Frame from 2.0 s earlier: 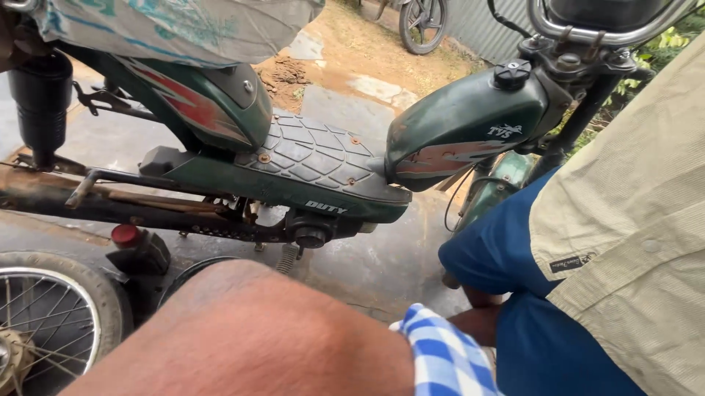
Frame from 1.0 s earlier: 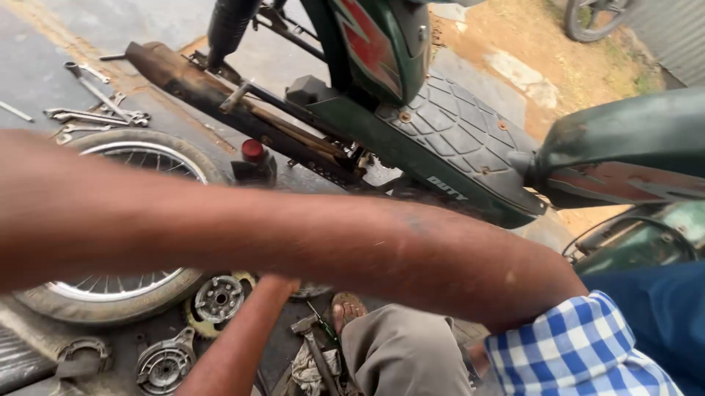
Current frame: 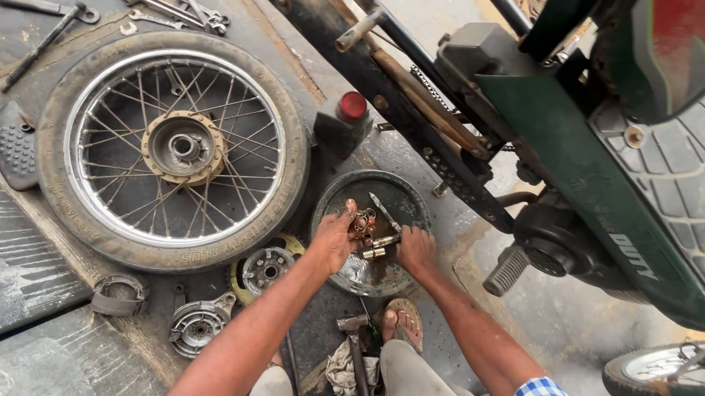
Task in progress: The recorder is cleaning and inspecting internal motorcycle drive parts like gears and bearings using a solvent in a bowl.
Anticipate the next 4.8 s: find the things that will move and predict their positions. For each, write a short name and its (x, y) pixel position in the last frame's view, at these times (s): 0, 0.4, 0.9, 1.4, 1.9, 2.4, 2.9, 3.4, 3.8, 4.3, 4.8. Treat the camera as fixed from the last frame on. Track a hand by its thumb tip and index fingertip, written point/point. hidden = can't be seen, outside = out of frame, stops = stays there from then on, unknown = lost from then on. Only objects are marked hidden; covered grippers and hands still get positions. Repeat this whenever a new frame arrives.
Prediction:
green-handled cleaning brush: (387, 216) (408, 221) (414, 225) (404, 232) (405, 235) (395, 230) (383, 251) (387, 244) (385, 244) (448, 257) (403, 242)
steel ball bearing: (360, 223) (344, 237) (353, 234) (365, 243) (367, 243) (364, 243) (362, 243) (363, 245) (363, 245) (361, 238) (370, 230)
left hand: (353, 203)/(359, 216) (341, 216)/(346, 229) (343, 218)/(352, 234) (358, 233)/(366, 239) (357, 227)/(370, 232) (359, 225)/(368, 235) (362, 229)/(371, 231) (361, 230)/(369, 238) (359, 230)/(368, 238) (357, 228)/(360, 235) (361, 224)/(372, 229)
right hand: (397, 244)/(404, 233) (400, 234)/(407, 231) (395, 231)/(396, 226) (380, 232)/(378, 226) (390, 232)/(388, 226) (381, 225)/(379, 220) (382, 234)/(380, 227) (385, 238)/(385, 231) (382, 236)/(381, 229) (426, 232)/(432, 223) (389, 229)/(392, 221)

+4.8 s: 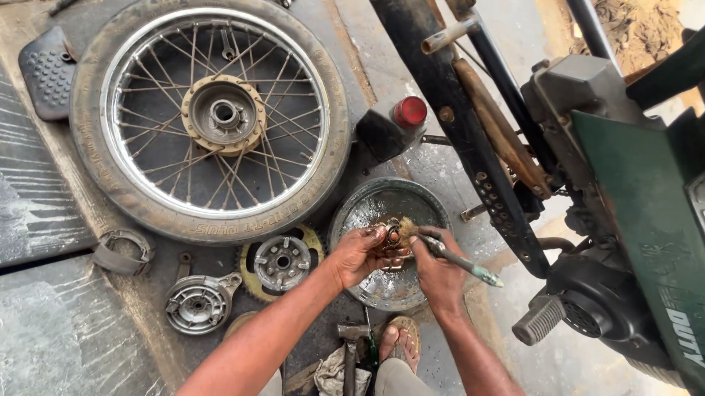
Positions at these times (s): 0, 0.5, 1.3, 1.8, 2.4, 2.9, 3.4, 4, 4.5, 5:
green-handled cleaning brush: (446, 253) (417, 253) (411, 256) (422, 255) (408, 270) stops
steel ball bearing: (391, 235) (374, 242) (377, 247) (378, 239) (377, 244) (386, 244) (383, 235) (379, 241) (389, 237) (399, 242)
left hand: (384, 228)/(394, 235) (379, 225)/(384, 235) (378, 229)/(386, 240) (370, 219)/(378, 237) (375, 221)/(381, 237) (392, 244)/(394, 243) (387, 236)/(385, 237) (386, 244)/(384, 244) (394, 241)/(392, 237) (399, 251)/(399, 239)
right hand: (414, 238)/(417, 231) (400, 239)/(401, 235) (391, 242)/(396, 236) (405, 253)/(410, 256) (400, 272)/(419, 262) (396, 247)/(393, 234) (392, 269)/(397, 250) (670, 362)/outside (609, 308)/(608, 295) (411, 234)/(398, 241)

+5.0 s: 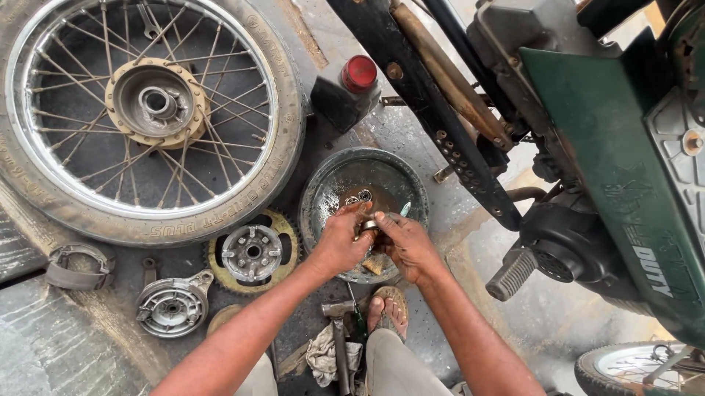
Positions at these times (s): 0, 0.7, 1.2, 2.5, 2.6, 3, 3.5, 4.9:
left hand: (370, 233)/(369, 220) (365, 234)/(372, 208) (371, 225)/(372, 227) (373, 230)/(372, 235) (372, 230)/(371, 234) (368, 225)/(369, 225) (367, 219)/(367, 217) (375, 221)/(376, 225)
right hand: (380, 215)/(368, 223) (381, 223)/(377, 212) (370, 237)/(367, 211) (363, 243)/(373, 213) (364, 242)/(374, 214) (363, 247)/(374, 224) (367, 264)/(362, 239) (372, 235)/(378, 203)

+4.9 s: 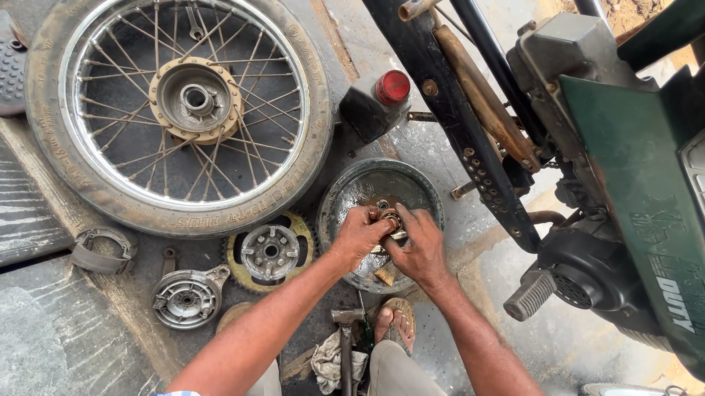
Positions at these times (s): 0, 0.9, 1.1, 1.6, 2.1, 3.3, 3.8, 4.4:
steel ball bearing: (389, 221) (384, 215) (384, 215) (389, 222) (391, 224) (389, 230) (392, 205) (386, 210)
left hand: (395, 224)/(395, 228) (386, 217)/(387, 217) (387, 214)/(388, 214) (391, 221)/(391, 221) (394, 222)/(395, 221) (394, 231)/(395, 230) (395, 205)/(395, 208) (393, 211)/(393, 212)
right hand: (391, 238)/(399, 207) (398, 230)/(406, 201) (381, 247)/(387, 215) (380, 247)/(392, 207) (388, 240)/(397, 199) (384, 250)/(387, 210) (394, 235)/(412, 205) (384, 239)/(395, 209)

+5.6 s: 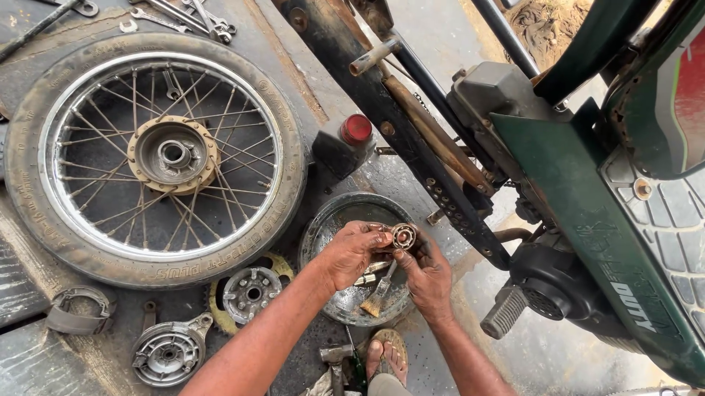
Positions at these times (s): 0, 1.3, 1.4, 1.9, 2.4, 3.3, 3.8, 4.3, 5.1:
steel ball bearing: (381, 236) (388, 254) (387, 248) (380, 252) (379, 251) (359, 227) (372, 245) (379, 248) (366, 231)
steel ball bearing: (403, 235) (401, 256) (401, 253) (400, 255) (400, 258) (420, 227) (388, 264) (388, 272) (389, 283)
left hand: (389, 234)/(395, 237) (392, 252)/(391, 252) (391, 247)/(390, 247) (384, 252)/(383, 246) (384, 249)/(383, 247) (366, 229)/(366, 227) (374, 244)/(372, 243) (382, 249)/(380, 248) (369, 232)/(368, 232)
right hand: (398, 255)/(408, 229) (389, 272)/(392, 236) (382, 272)/(387, 237) (383, 266)/(388, 226) (383, 266)/(396, 228) (401, 238)/(426, 199) (365, 277)/(371, 237) (371, 276)/(379, 233) (366, 289)/(371, 269)

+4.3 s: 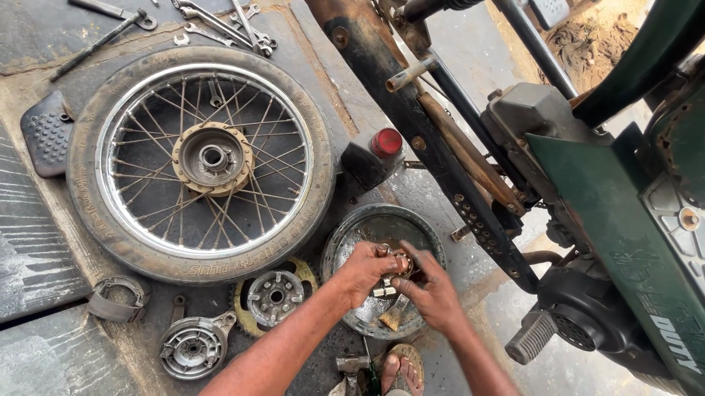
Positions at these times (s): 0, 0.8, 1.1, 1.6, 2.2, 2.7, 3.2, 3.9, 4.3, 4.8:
steel ball bearing: (400, 262) (388, 244) (397, 260) (383, 254) (404, 265) (388, 252) (387, 245) (388, 248) (380, 279) (361, 291)
steel ball bearing: (407, 286) (407, 298) (411, 271) (412, 263) (415, 275) (432, 283) hidden hidden hidden (359, 273)
left hand: (403, 262)/(401, 261) (391, 245)/(390, 245) (400, 258)/(400, 257) (400, 259)/(398, 256) (410, 267)/(411, 266) (394, 254)/(394, 251) (394, 250)/(392, 247) (392, 251)/(390, 249) (386, 283)/(386, 282) (366, 296)/(364, 295)
right hand: (390, 289)/(401, 246) (385, 301)/(391, 282) (394, 280)/(402, 243) (399, 276)/(417, 253) (400, 280)/(410, 251) (409, 281)/(419, 259) (378, 303)/(387, 271) (370, 324)/(372, 303) (388, 291)/(388, 263) (390, 262)/(401, 245)

